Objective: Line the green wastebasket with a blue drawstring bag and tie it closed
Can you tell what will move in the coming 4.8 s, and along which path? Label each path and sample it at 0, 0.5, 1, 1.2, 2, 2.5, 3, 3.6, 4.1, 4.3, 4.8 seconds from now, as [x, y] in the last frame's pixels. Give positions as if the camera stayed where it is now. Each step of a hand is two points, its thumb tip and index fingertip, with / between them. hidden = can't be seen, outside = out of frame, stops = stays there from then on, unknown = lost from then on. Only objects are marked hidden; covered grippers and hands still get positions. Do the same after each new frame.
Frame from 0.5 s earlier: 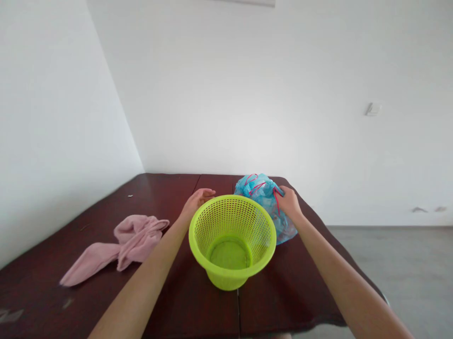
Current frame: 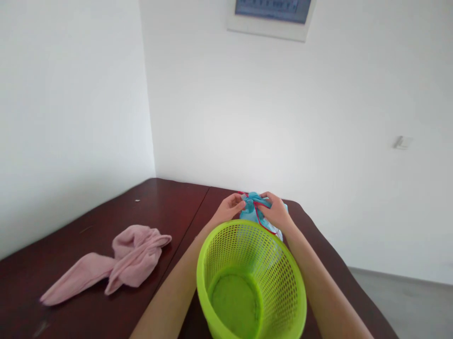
blue drawstring bag: [256, 210] [251, 212] [253, 215] [250, 213] [248, 215] [251, 214] [254, 215] [250, 211] stops
left hand: [247, 202]/[244, 201] [248, 204]/[246, 203] [247, 207]/[244, 205] [239, 200]/[237, 199] [241, 202]/[239, 200] [244, 198]/[240, 199] [248, 209]/[251, 199] [236, 186]/[231, 188] [243, 198]/[240, 196] [242, 193]/[237, 194] [239, 187]/[232, 190]
right hand: [255, 203]/[258, 199] [255, 200]/[257, 203] [257, 207]/[261, 209] [261, 201]/[265, 207] [253, 207]/[254, 209] [257, 207]/[258, 206] [260, 201]/[259, 211] [266, 199]/[265, 207] [265, 207]/[264, 208] [272, 208]/[271, 208] [265, 199]/[272, 212]

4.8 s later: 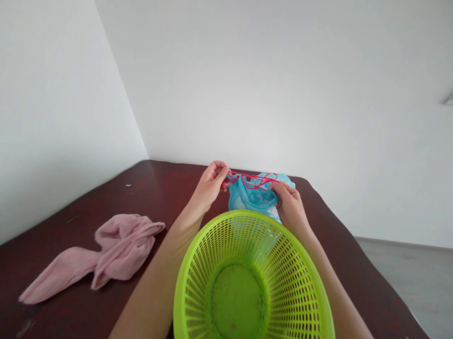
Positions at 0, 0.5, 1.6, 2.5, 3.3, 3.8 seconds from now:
blue drawstring bag: [252, 196] [252, 199] [252, 193] [250, 195] [249, 210] [254, 213]
left hand: [235, 167]/[226, 170] [234, 166]/[222, 184] [194, 148]/[195, 164] [171, 149]/[169, 171] [243, 174]/[233, 193] [243, 206]/[237, 203]
right hand: [270, 181]/[279, 196] [306, 172]/[281, 198] [310, 180]/[307, 190] [352, 171]/[329, 176] [310, 175]/[295, 166] [268, 187]/[270, 185]

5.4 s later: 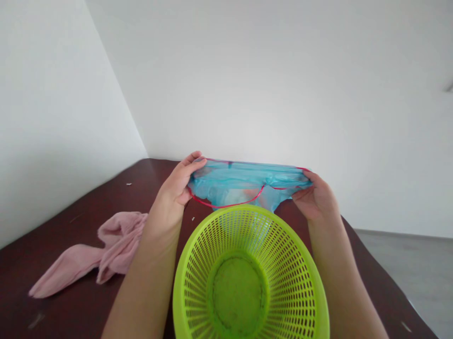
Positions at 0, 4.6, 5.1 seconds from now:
blue drawstring bag: [248, 186] [253, 201] [230, 206]
bunch of crumpled white plastic bags and wrappers: [242, 197] [330, 171] [263, 173]
left hand: [210, 161]/[200, 157] [220, 188]/[222, 190] [242, 203]/[226, 158]
right hand: [300, 171]/[304, 171] [328, 178]/[337, 179] [272, 177]/[281, 168]

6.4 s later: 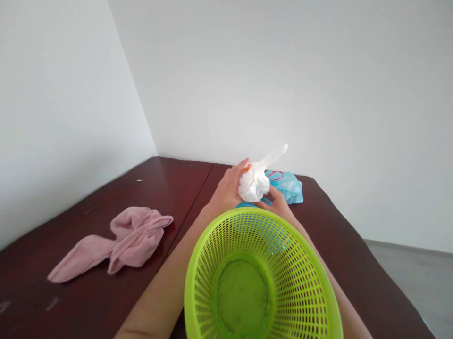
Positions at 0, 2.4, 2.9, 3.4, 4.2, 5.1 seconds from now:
blue drawstring bag: [246, 205] [246, 205] [250, 210] [343, 271] outside hidden
bunch of crumpled white plastic bags and wrappers: [253, 182] [244, 185] [202, 164] [203, 193] [206, 195] [206, 195]
left hand: [254, 193]/[250, 163] [248, 192]/[243, 183] [205, 172]/[199, 160] [202, 208]/[201, 181] [175, 228]/[178, 213] [319, 297]/[309, 232]
right hand: [251, 201]/[253, 184] [252, 190]/[243, 182] [256, 201]/[259, 201] [286, 249]/[287, 240] [305, 260]/[311, 259] unknown

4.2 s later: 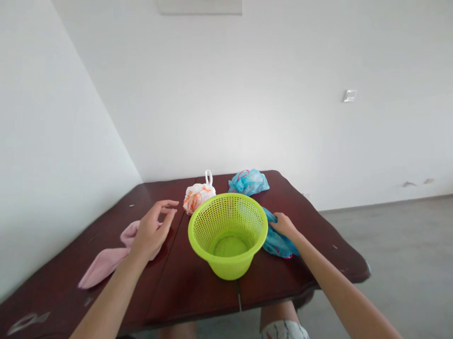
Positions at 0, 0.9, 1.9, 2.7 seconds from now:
blue drawstring bag: [278, 238] [224, 189] [225, 221] [251, 218]
left hand: [175, 210]/[175, 204] [228, 196]/[230, 182] [220, 192]/[218, 177] [233, 214]/[246, 191]
right hand: [268, 221]/[272, 220] [212, 209]/[223, 218] [234, 195]/[234, 188] [262, 184]/[257, 189]

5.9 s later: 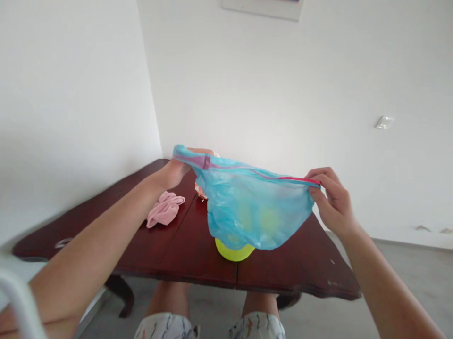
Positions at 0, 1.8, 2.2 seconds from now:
blue drawstring bag: [253, 202] [299, 198] [282, 198]
right hand: [307, 185]/[305, 192] [396, 206]/[403, 165] [351, 187]/[369, 151]

